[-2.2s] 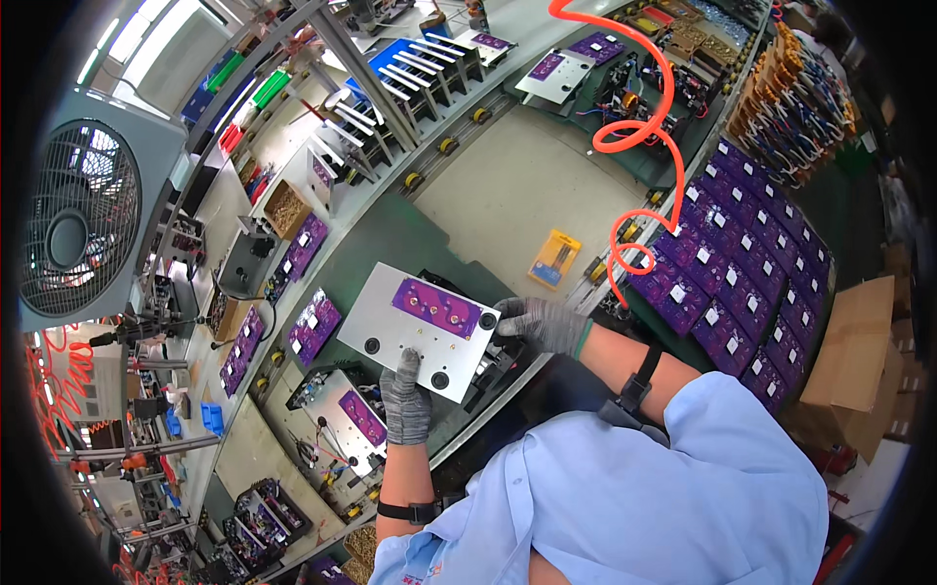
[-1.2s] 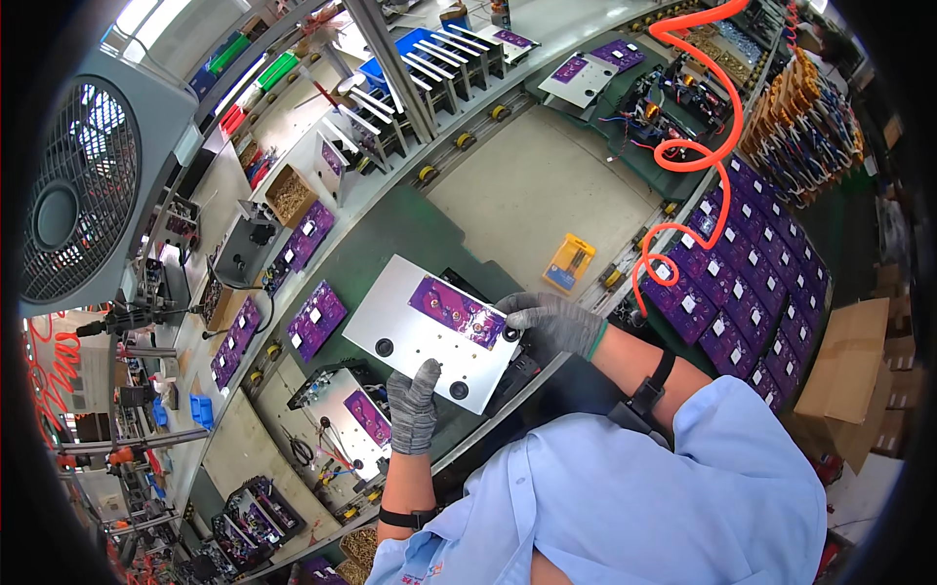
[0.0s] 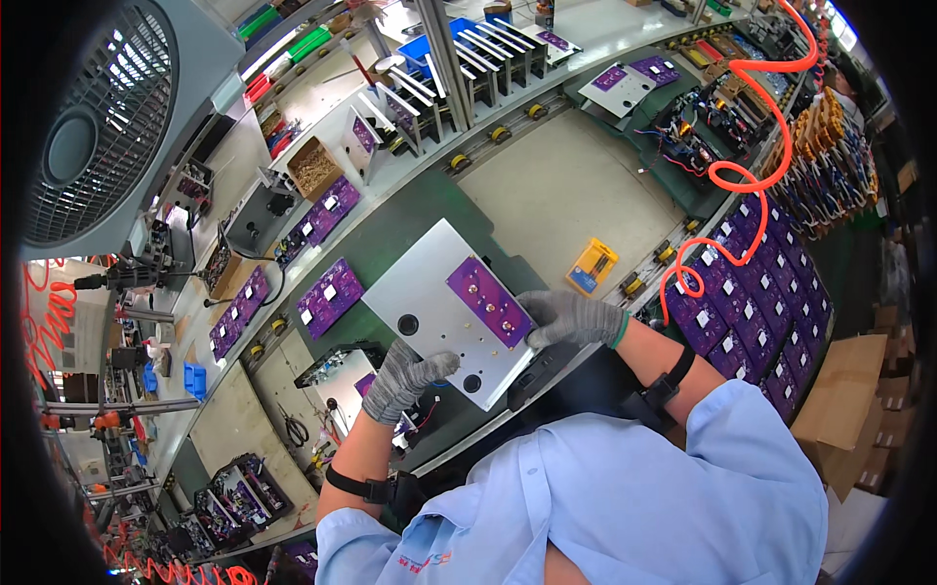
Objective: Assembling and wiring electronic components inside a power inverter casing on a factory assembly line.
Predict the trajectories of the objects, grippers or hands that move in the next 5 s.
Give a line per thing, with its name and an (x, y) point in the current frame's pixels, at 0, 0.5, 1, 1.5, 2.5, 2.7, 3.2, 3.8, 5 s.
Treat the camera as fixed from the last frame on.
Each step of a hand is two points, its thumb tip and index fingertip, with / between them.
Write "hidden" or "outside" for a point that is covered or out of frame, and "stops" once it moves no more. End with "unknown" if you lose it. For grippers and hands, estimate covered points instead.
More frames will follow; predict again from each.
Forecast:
silver metal plate with purple circuit board: (454, 312) (460, 298) (490, 328) (491, 333) (490, 352) (490, 353) (484, 352) (477, 351) (487, 325)
left hand: (451, 355)/(450, 337) (459, 349)/(459, 335) (480, 368)/(477, 350) (485, 376)/(483, 354) (411, 313)/(402, 291) (431, 272)/(419, 250) (470, 288)/(463, 278) stops
right hand: (529, 346)/(505, 315) (534, 333)/(548, 324) (587, 351)/(594, 352) (593, 328)/(601, 324) (503, 293)/(503, 299) (507, 297)/(509, 307) (500, 303)/(504, 310) (484, 303)/(495, 304) (498, 270)/(510, 274)

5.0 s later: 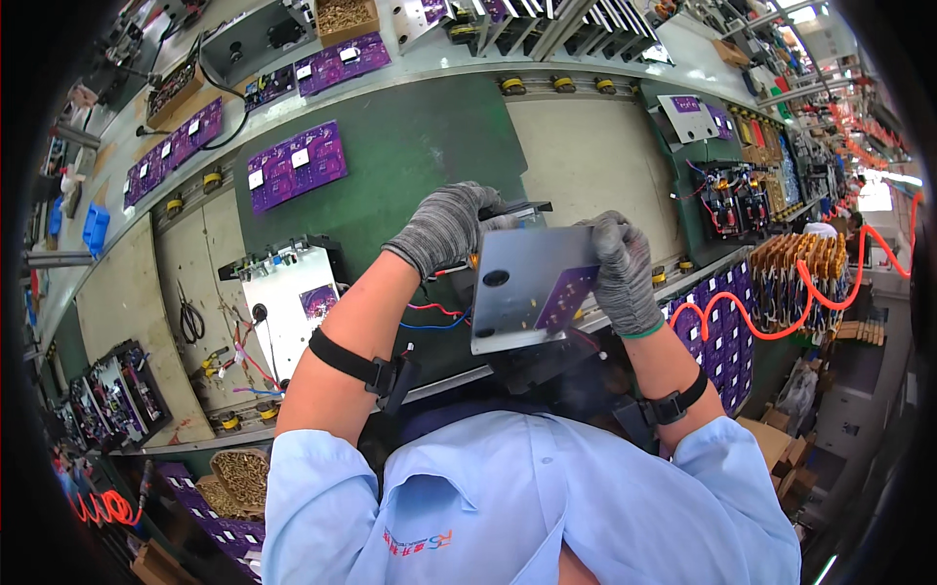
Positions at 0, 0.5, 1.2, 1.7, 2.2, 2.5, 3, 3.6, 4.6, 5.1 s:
silver metal plate with purple circuit board: (533, 287) (526, 308) (527, 313) (519, 298) (523, 299) (518, 302) (509, 294) stops
left hand: (513, 227)/(496, 213) (512, 224)/(494, 213) (514, 225)/(492, 213) (513, 229)/(496, 215) (529, 227)/(499, 218) (524, 215)/(496, 209) (524, 205)/(494, 208) (526, 214)/(495, 208) (424, 223)/(415, 199) (477, 380)/(484, 354)
right hand: (591, 235)/(578, 240) (575, 243)/(563, 249) (583, 247)/(570, 257) (554, 232)/(549, 242) (564, 225)/(557, 239) (534, 232)/(530, 231) (502, 243)/(509, 228) (499, 241)/(501, 220) (542, 381)/(533, 350) (566, 309)/(561, 294)

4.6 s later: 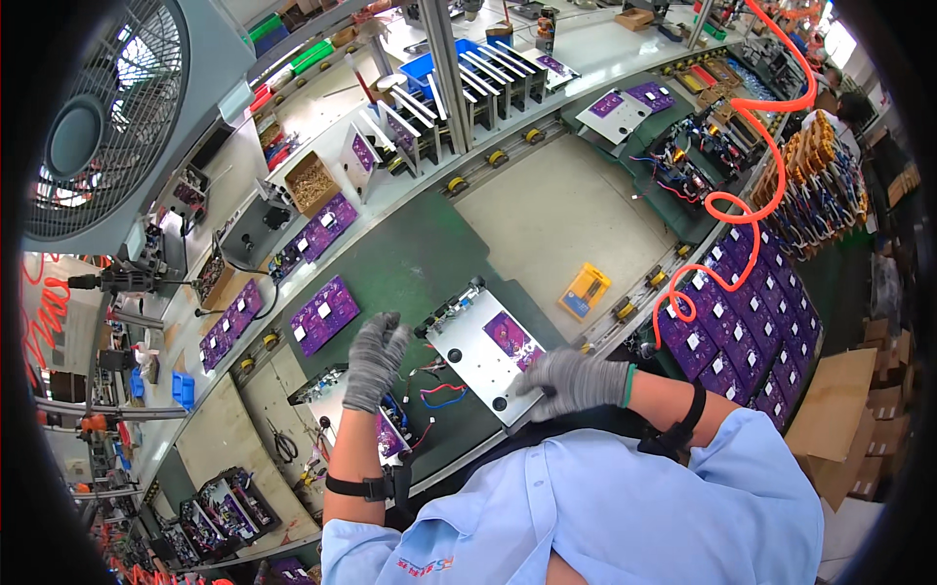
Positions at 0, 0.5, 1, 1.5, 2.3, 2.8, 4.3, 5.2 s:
left hand: (405, 332)/(395, 317) (487, 431)/(483, 409) (510, 430)/(497, 402) (513, 438)/(494, 412) (488, 421)/(485, 412) (472, 389)/(482, 388) (494, 383)/(493, 375) (458, 408)/(475, 399)
right hand: (536, 417)/(524, 394) (535, 353)/(535, 342) (540, 352)/(546, 347) (523, 329)/(531, 317) (511, 343)/(515, 330) (477, 391)/(467, 383) (488, 387)/(477, 375) (458, 383)/(454, 375)

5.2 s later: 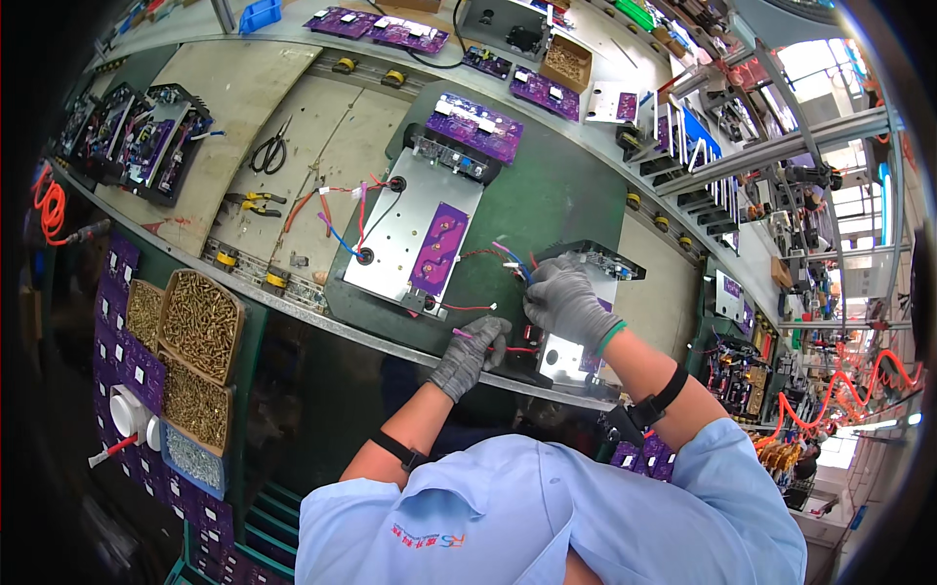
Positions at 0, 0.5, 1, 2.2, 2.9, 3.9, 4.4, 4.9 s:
thick red and blue wire pair: (520, 304) (518, 320) (535, 315) hidden (540, 332) (542, 340) (517, 345) (506, 373)
left hand: (498, 322)/(508, 330) (518, 307)/(520, 312) (545, 328)/(552, 311) (525, 358)/(529, 330) (539, 355)/(532, 350) (548, 347)/(544, 346) (515, 340)/(508, 345) (527, 357)/(521, 363)
right hand: (532, 307)/(534, 297) (559, 325)/(560, 316) (552, 336)/(550, 328) (506, 354)/(514, 336) (547, 345)/(550, 339) (559, 340)/(559, 347) (564, 350)/(571, 343) (552, 376)/(554, 350)

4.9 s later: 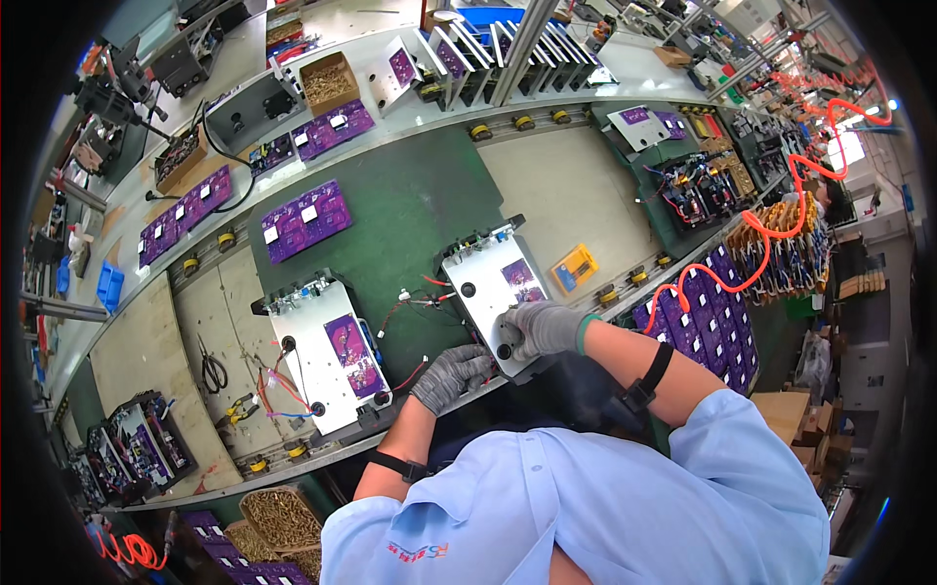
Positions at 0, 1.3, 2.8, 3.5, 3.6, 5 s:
thick red and blue wire pair: (488, 380) (496, 359) (490, 334) (480, 354) (478, 343) (478, 343)
thin black wire with white connector: (425, 300) (425, 300) (425, 300) (425, 300) (425, 300) (412, 273)
left hand: (490, 360)/(494, 362) (497, 341)/(495, 357) (461, 312)/(464, 321) (419, 345)/(438, 353) (414, 330)/(438, 336) (412, 275)/(419, 273)
right hand: (520, 359)/(508, 332) (508, 357)/(508, 342) (531, 371)/(518, 359) (822, 375)/(801, 372) (826, 400)/(806, 389) (588, 304)/(571, 283)

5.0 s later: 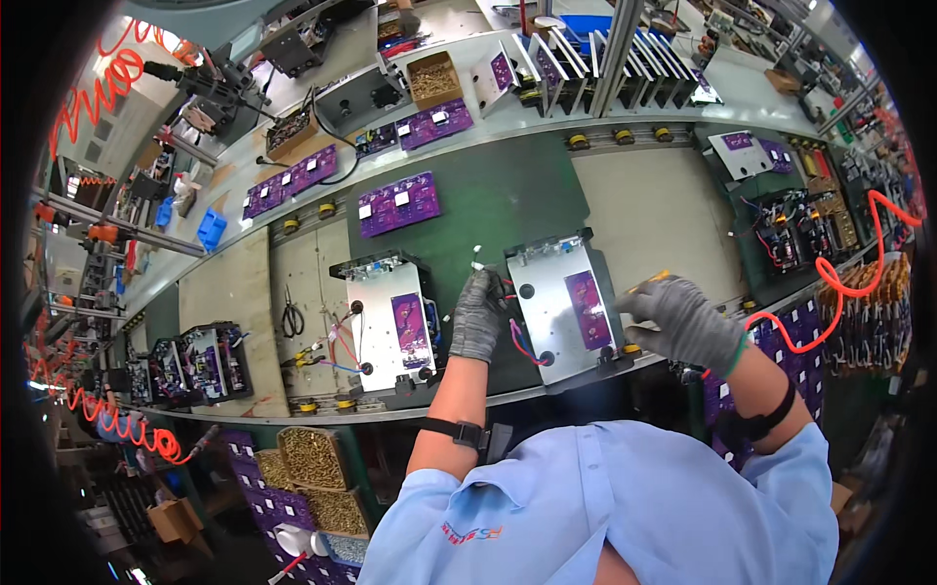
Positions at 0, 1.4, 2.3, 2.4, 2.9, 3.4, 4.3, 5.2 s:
thin black wire with white connector: (482, 268) (521, 292) (526, 291) (527, 292) (528, 290) (538, 284) (520, 320) (520, 320)
thin red wire with white connector: hidden hidden hidden hidden (507, 284) (510, 296) (518, 298) (531, 291)
left hand: (483, 270)/(491, 269) (525, 294)/(537, 289) (530, 304)/(533, 289) (531, 304)/(533, 292) (502, 287)/(511, 288) (494, 294)/(502, 294) (510, 300)/(522, 297) (486, 295)/(493, 302)
right hand: (635, 331)/(621, 306) (555, 330)/(557, 294) (552, 327)/(560, 303) (552, 326)/(560, 303) (530, 310)/(548, 298) (557, 259)/(565, 282) (542, 332)/(547, 329) (533, 291)/(546, 284)

